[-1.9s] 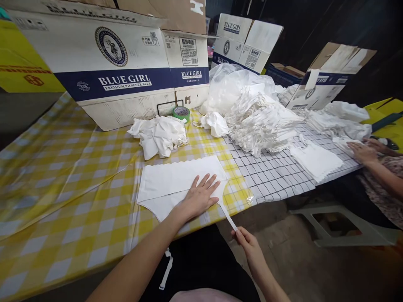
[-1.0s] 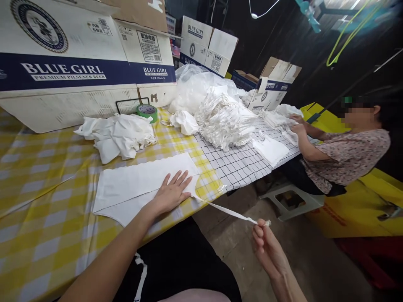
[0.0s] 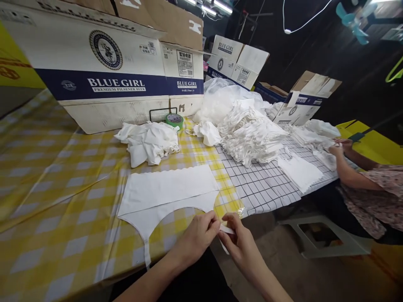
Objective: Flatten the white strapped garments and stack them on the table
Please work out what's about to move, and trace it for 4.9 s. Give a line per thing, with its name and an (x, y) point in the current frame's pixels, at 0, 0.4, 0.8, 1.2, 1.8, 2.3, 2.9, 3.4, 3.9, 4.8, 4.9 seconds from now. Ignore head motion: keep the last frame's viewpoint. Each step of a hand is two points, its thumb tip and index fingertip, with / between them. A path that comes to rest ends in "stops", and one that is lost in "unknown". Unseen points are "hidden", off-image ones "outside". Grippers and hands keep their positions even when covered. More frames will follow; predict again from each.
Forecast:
left hand: (220, 221)/(218, 232) (202, 208)/(200, 218) (193, 196)/(194, 197) (192, 191)/(196, 192) (194, 191)/(193, 193) (193, 191)/(195, 194) (142, 218)/(150, 201) (144, 232)/(153, 212) stops
right hand: (223, 231)/(221, 228) (211, 214)/(206, 216) (202, 189)/(201, 192) (200, 188)/(198, 190) (197, 187)/(194, 191) (200, 191)/(200, 195) (221, 247)/(221, 239) (150, 277)/(144, 289) (177, 301)/(177, 280) outside outside

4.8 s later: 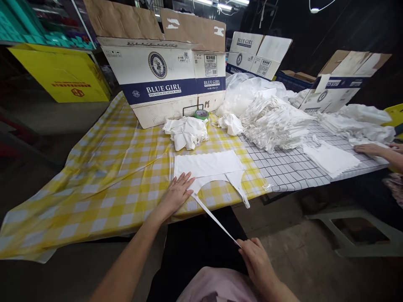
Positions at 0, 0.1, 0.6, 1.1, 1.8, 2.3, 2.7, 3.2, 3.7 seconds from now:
left hand: (192, 190)/(195, 179) (192, 190)/(195, 178) (241, 256)/(242, 228) (219, 216)/(222, 222) (202, 185)/(202, 189) (196, 173)/(199, 175) (197, 171)/(195, 175) (195, 171)/(195, 174) (190, 175)/(194, 170)
right hand: (242, 249)/(236, 248) (242, 254)/(246, 268) (238, 246)/(235, 249) (223, 206)/(219, 209) (213, 186)/(207, 187) (205, 171)/(203, 172) (200, 168)/(197, 170) (202, 169)/(197, 171) (208, 178)/(204, 181)

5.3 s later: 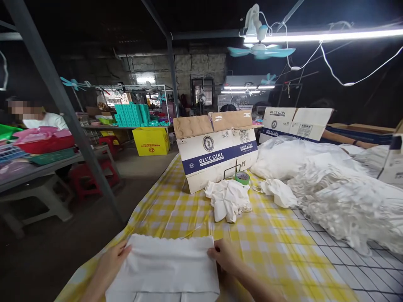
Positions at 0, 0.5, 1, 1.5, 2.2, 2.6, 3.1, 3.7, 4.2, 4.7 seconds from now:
white scalloped camisole: (165, 270) (163, 263) (168, 245) (170, 242) (169, 237) (169, 237) (175, 239) (180, 219) (173, 269) (176, 290)
white scalloped camisole: hidden hidden hidden hidden (233, 196) (251, 190) (256, 213) stops
left hand: (129, 243)/(128, 246) (130, 234)/(131, 234) (140, 219)/(142, 218) (142, 223)/(144, 215) (203, 266)/(208, 240) (231, 299)/(234, 265) (149, 218)/(146, 218) (154, 201)/(152, 196) (122, 280)/(119, 279) outside
right hand: (212, 249)/(216, 256) (206, 243)/(208, 249) (205, 230)/(207, 237) (207, 230)/(210, 229) (235, 196)/(233, 194) (264, 176)/(265, 176) (207, 230)/(210, 228) (212, 208)/(213, 210) (227, 278)/(222, 284) outside

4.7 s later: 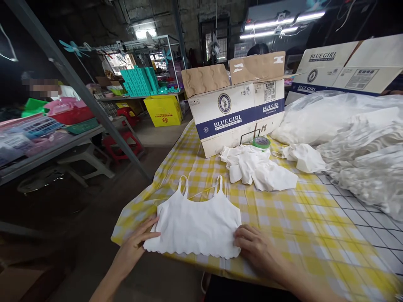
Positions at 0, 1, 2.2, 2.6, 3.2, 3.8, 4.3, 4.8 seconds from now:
white scalloped camisole: (196, 226) (164, 230) (187, 194) (184, 195) (180, 197) (185, 199) (188, 199) (189, 200)
white scalloped camisole: (275, 175) (275, 175) (275, 175) (275, 175) (270, 177) (289, 178) (288, 189) (294, 185)
left hand: (153, 240)/(161, 233) (124, 193)/(125, 191) (162, 177)/(162, 170) unknown
right hand: (241, 245)/(238, 250) (215, 215)/(219, 225) (221, 184)/(219, 184) (226, 194)/(221, 183) (279, 173)/(278, 174) (302, 167)/(304, 172) (297, 182)/(297, 185) (315, 179)/(314, 179)

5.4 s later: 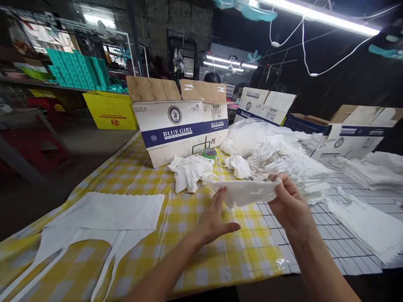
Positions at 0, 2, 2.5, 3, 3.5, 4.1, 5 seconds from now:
white scalloped camisole: (247, 192) hidden hidden outside (242, 259) (244, 261) (238, 252)
left hand: (237, 225)/(223, 188) (235, 300)/outside (225, 210)/(229, 214) (226, 206)/(229, 210) (221, 208)/(225, 209) (221, 209)/(225, 212) (222, 182)/(221, 172)

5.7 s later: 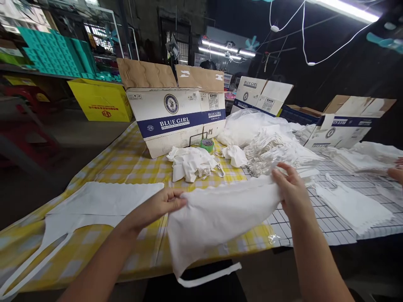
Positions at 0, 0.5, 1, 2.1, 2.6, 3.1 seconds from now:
white scalloped camisole: (220, 218) (198, 214) (198, 215) (226, 217) (209, 220) (230, 223)
left hand: (186, 202)/(191, 204) (177, 198)/(179, 195) (176, 199)/(179, 196) (152, 185)/(150, 196) (221, 185)/(216, 194) (227, 205)/(221, 209)
right hand: (273, 169)/(274, 163) (232, 193)/(229, 188) (226, 191)/(227, 194) (302, 165)/(299, 165) (215, 195)/(212, 190) (235, 196)/(233, 197)

